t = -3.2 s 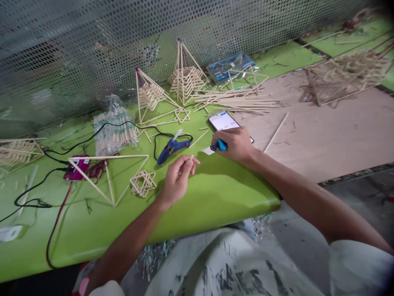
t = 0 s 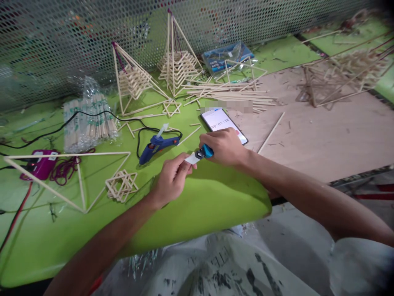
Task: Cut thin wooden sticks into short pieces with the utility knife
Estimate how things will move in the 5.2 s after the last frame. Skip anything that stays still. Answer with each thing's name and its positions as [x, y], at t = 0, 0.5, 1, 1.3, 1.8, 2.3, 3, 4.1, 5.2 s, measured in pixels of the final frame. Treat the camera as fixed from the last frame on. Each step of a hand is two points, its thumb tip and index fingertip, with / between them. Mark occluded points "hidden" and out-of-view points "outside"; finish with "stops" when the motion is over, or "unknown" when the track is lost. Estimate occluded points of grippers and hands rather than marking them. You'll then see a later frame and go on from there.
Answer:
blue utility knife: [207, 151] [209, 137] [213, 131] [206, 149] [205, 149] [215, 121] [209, 146] [216, 141] [218, 141]
short thin wooden stick: [187, 160] [180, 146] [192, 157] [184, 157] [184, 157] [200, 173] [184, 155] [172, 160] [176, 172]
left hand: [192, 162]/[194, 169] [183, 149]/[185, 158] [193, 161]/[199, 164] [187, 158]/[189, 165] [188, 158]/[192, 166] [196, 173]/[201, 184] [188, 160]/[191, 161] [174, 164]/[188, 156] [183, 174]/[193, 160]
right hand: [207, 148]/[204, 148] [207, 137]/[208, 134] [217, 130]/[213, 128] [205, 143]/[203, 144] [206, 144]/[203, 143] [221, 125]/[217, 125] [206, 137]/[207, 140] [205, 133]/[211, 139] [205, 136]/[208, 139]

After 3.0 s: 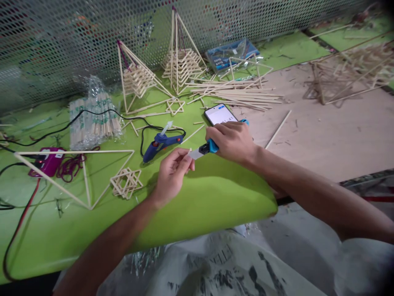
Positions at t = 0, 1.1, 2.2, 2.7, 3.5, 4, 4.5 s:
blue utility knife: [214, 145] [221, 139] [222, 139] [224, 136] [208, 153] [207, 153] [230, 112]
short thin wooden stick: [188, 153] [176, 157] [181, 169] [175, 167] [183, 158] [183, 159] [194, 161]
left hand: [192, 158]/[195, 159] [178, 161]/[193, 154] [187, 171]/[198, 158] [186, 169]/[193, 162] [186, 160]/[189, 165] [188, 161]/[193, 164] [196, 168]/[201, 174]
right hand: [211, 135]/[211, 138] [209, 131]/[215, 137] [210, 134]/[212, 137] [208, 138]/[212, 133] [197, 163]/[204, 147] [197, 164]/[203, 147] [218, 115]/[223, 111]

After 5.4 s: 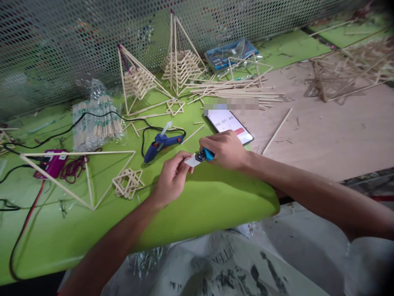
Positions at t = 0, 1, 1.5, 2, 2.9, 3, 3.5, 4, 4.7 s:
blue utility knife: [209, 155] [210, 141] [200, 130] [200, 138] [209, 153] [209, 153] [209, 152] [210, 149] [223, 129]
short thin wooden stick: [188, 158] [177, 149] [175, 148] [170, 145] [189, 158] [190, 157] [190, 157] [190, 161] [190, 154]
left hand: [192, 161]/[195, 165] [184, 151]/[187, 155] [177, 150]/[185, 156] [172, 148]/[179, 153] [193, 163]/[196, 164] [193, 163]/[196, 165] [191, 162]/[197, 166] [196, 159]/[200, 165] [190, 157]/[197, 161]
right hand: [207, 149]/[206, 151] [206, 140]/[190, 135] [196, 149]/[188, 130] [197, 151]/[195, 135] [205, 150]/[204, 151] [206, 151]/[204, 151] [208, 151]/[204, 151] [211, 147]/[206, 146] [222, 125]/[218, 125]

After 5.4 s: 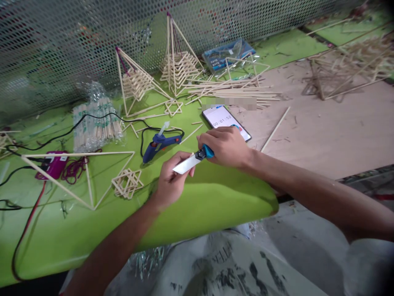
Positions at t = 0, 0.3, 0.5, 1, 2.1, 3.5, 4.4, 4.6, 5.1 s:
blue utility knife: [207, 151] [207, 152] [207, 152] [214, 139] [208, 153] [210, 149] [208, 153] stops
short thin wooden stick: [189, 157] [189, 157] [189, 159] [181, 159] [189, 159] [185, 158] [189, 160] stops
left hand: [194, 164]/[195, 165] [192, 164]/[197, 165] [193, 163]/[197, 166] [188, 159]/[193, 160] [192, 166]/[196, 167] [189, 164]/[192, 167] [190, 165]/[193, 173] [190, 166]/[194, 172] [191, 170]/[196, 168]
right hand: [207, 146]/[204, 147] [208, 149]/[203, 148] [205, 148]/[203, 148] [212, 136]/[208, 136] [206, 149]/[202, 150] [209, 146]/[204, 145] [206, 149]/[203, 149] stops

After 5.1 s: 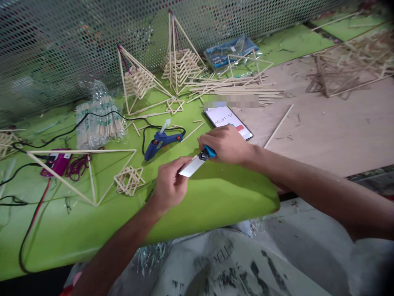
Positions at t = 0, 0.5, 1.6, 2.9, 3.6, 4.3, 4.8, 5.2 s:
blue utility knife: [209, 151] [209, 144] [211, 153] [219, 140] [211, 151] [210, 150] [212, 122] [214, 146]
short thin wooden stick: [191, 160] [188, 162] [191, 159] [185, 160] [190, 158] [188, 160] [199, 167] [187, 155]
left hand: [192, 168]/[197, 166] [195, 169]/[200, 172] [195, 162]/[196, 161] [195, 162]/[197, 160] [194, 165]/[196, 161] [190, 166]/[198, 159] [194, 165]/[199, 163] [192, 160]/[196, 156]
right hand: [207, 148]/[204, 148] [210, 134]/[208, 133] [207, 149]/[204, 149] [216, 135]/[211, 136] [208, 145]/[206, 146] [208, 144]/[206, 145] [216, 129]/[213, 128] [210, 140]/[207, 140]

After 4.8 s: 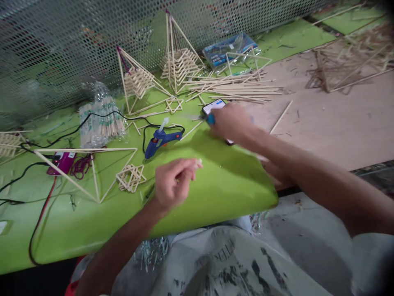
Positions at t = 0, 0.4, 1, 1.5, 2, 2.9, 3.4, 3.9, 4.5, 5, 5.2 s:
blue utility knife: [210, 119] [212, 143] [208, 149] [206, 148] [217, 128] [208, 150] [208, 150] [202, 137] [206, 154] stops
short thin wooden stick: [196, 164] [186, 152] [187, 155] [187, 155] [191, 153] [188, 158] [190, 156] [174, 153] [190, 153] stops
left hand: [191, 161]/[197, 159] [190, 157]/[194, 153] [189, 160]/[195, 158] [187, 161]/[192, 155] [189, 157]/[195, 152] [190, 161]/[195, 163] [191, 162]/[195, 164] [189, 153]/[193, 160] [193, 155]/[193, 157] stops
right hand: [215, 126]/[212, 125] [208, 137]/[206, 137] [207, 140]/[204, 142] [206, 143]/[203, 143] [212, 125]/[213, 125] [201, 146]/[203, 147] [202, 147]/[203, 147] [207, 132]/[205, 128] [198, 148]/[201, 149] stops

